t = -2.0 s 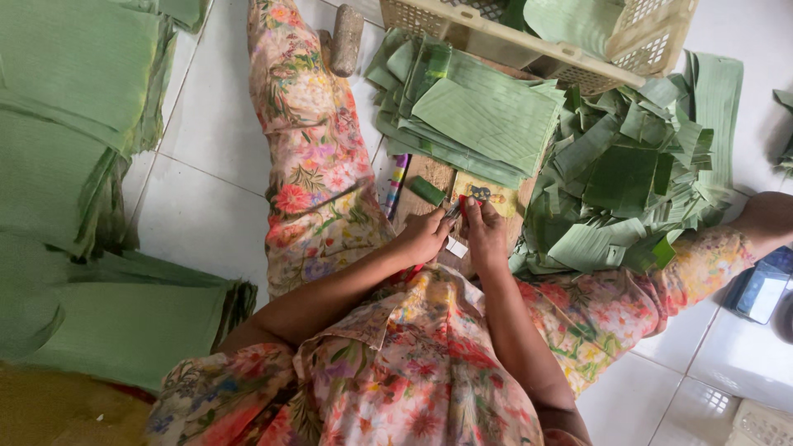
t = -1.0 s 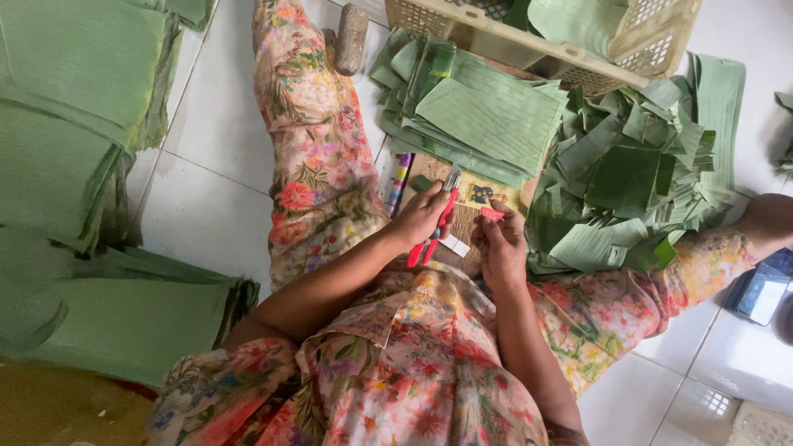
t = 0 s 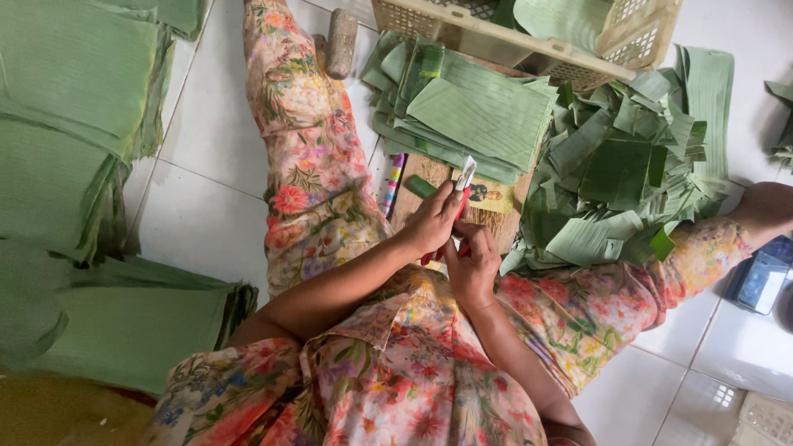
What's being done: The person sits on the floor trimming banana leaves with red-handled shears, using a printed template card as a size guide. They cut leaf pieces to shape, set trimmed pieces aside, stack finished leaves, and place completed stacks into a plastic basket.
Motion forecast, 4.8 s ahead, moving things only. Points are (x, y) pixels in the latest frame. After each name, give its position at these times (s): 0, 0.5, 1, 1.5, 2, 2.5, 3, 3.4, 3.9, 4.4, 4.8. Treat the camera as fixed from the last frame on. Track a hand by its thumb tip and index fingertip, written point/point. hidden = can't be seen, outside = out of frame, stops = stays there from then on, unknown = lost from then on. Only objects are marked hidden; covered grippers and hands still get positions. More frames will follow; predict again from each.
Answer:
red-handled cutter: (458, 198) (458, 200) (458, 201) (456, 201) (452, 207) (438, 212) (451, 215) (453, 218) stops
small red cutter cap: hidden hidden hidden hidden hidden (478, 233) (489, 203) stops
left hand: (460, 194)/(464, 200) (460, 196)/(459, 205) (459, 197)/(458, 204) (457, 196)/(455, 202) (457, 202)/(452, 204) (445, 193)/(441, 196) (462, 213)/(454, 217) (463, 216)/(453, 221) stops
right hand: (447, 236)/(458, 225) (441, 238)/(454, 231) (439, 240)/(452, 233) (444, 238)/(454, 231) (446, 239)/(454, 223) (484, 223)/(475, 217) (499, 205)/(497, 204) stops

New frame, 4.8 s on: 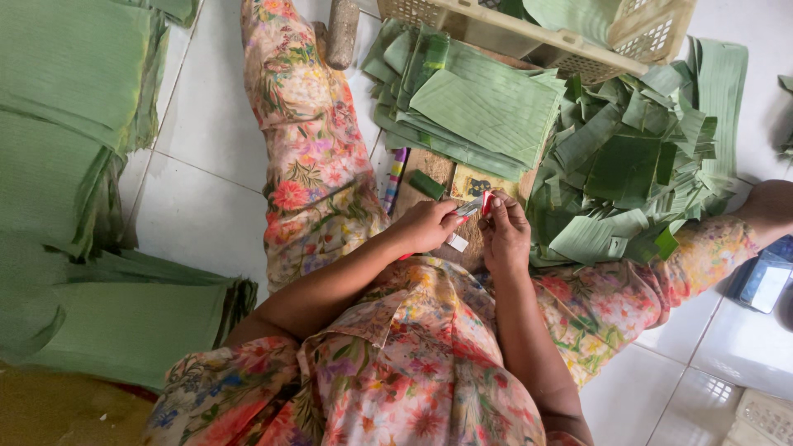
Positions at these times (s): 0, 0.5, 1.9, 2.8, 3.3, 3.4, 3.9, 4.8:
right hand: (499, 201)/(497, 197) (500, 202)/(495, 199) (484, 200)/(477, 208) (485, 198)/(484, 207) (484, 199)/(483, 211) (484, 200)/(481, 211) (481, 202)/(477, 211) (494, 195)/(491, 197)

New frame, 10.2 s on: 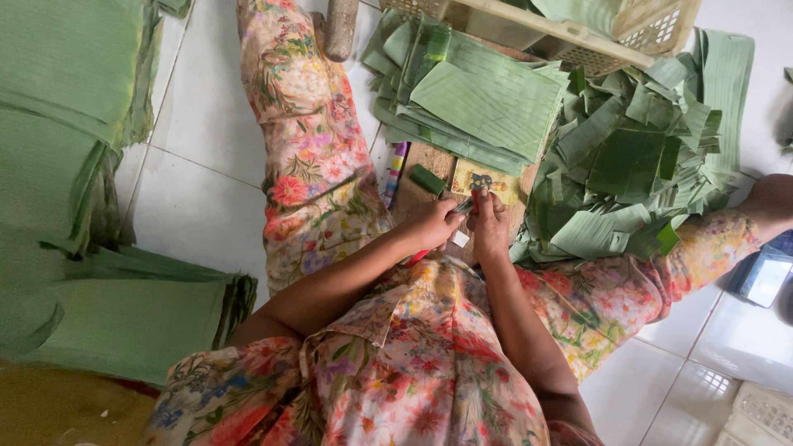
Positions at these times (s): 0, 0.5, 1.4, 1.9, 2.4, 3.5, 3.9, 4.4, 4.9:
red-handled cutter: (451, 217) (449, 220) (451, 214) (451, 215) (449, 216) (448, 218) (464, 198) (506, 170) (490, 177)
small red cutter cap: (476, 199) (476, 201) (478, 198) (473, 199) (472, 200) (470, 202) (524, 179) (573, 160) (539, 159)
left hand: (464, 217)/(458, 222) (463, 218)/(459, 225) (459, 214)/(460, 199) (459, 216)/(454, 209) (460, 216)/(458, 219) (460, 218)/(453, 221) (473, 204)/(469, 201) (515, 182)/(524, 157) (494, 192)/(502, 172)
right hand: (487, 190)/(481, 207) (486, 190)/(480, 207) (485, 197)/(479, 204) (483, 195)/(479, 204) (482, 196)/(480, 205) (478, 197)/(475, 204) (536, 179)/(529, 185) (598, 161)/(577, 160) (563, 158)/(544, 157)

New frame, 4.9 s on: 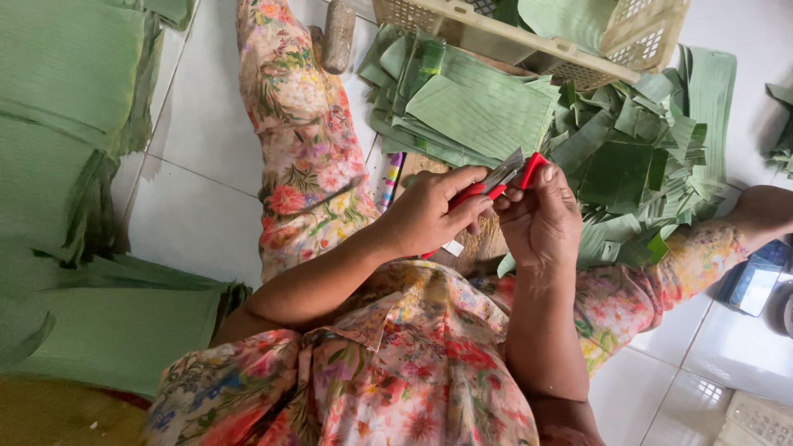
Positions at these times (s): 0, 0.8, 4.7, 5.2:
red-handled cutter: (483, 187) (470, 197) hidden hidden
small red cutter cap: (532, 170) (513, 180) hidden hidden
white paper strip: (452, 248) (452, 248) (487, 113) (485, 114)
left hand: (488, 202)/(496, 182) (474, 210)/(481, 195) unknown
right hand: (554, 169)/(536, 168) (534, 176)/(519, 182) (490, 130)/(502, 115) (489, 133)/(501, 117)

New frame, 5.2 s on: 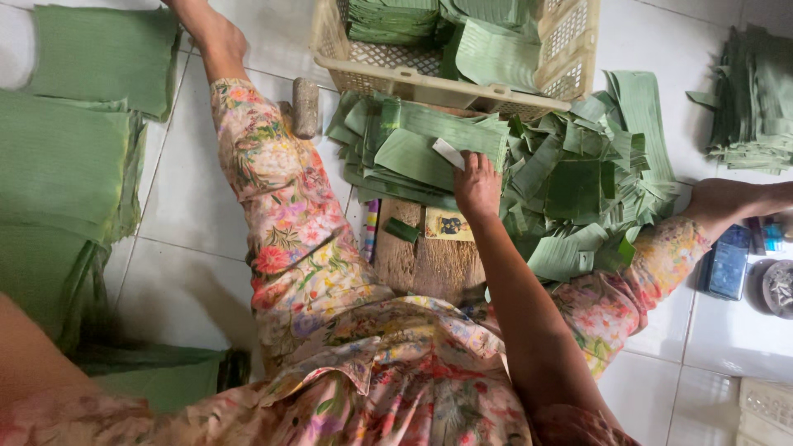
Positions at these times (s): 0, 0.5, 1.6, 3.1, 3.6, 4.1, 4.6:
stack of cut banana leaves: (424, 151) (424, 151) (419, 160) (413, 181) (429, 197) (469, 217) (450, 276)
white paper strip: (449, 154) (421, 250) (434, 264) (434, 264) (434, 264) (434, 264) hidden
yellow printed template card: (450, 225) (450, 225) (464, 231) (483, 192) stops
right hand: (456, 169)/(463, 153) (433, 262)/(433, 243) (446, 134)/(460, 114) (451, 196)/(451, 194) (450, 249)/(451, 233) (467, 254)/(467, 230) (470, 244)/(476, 209)

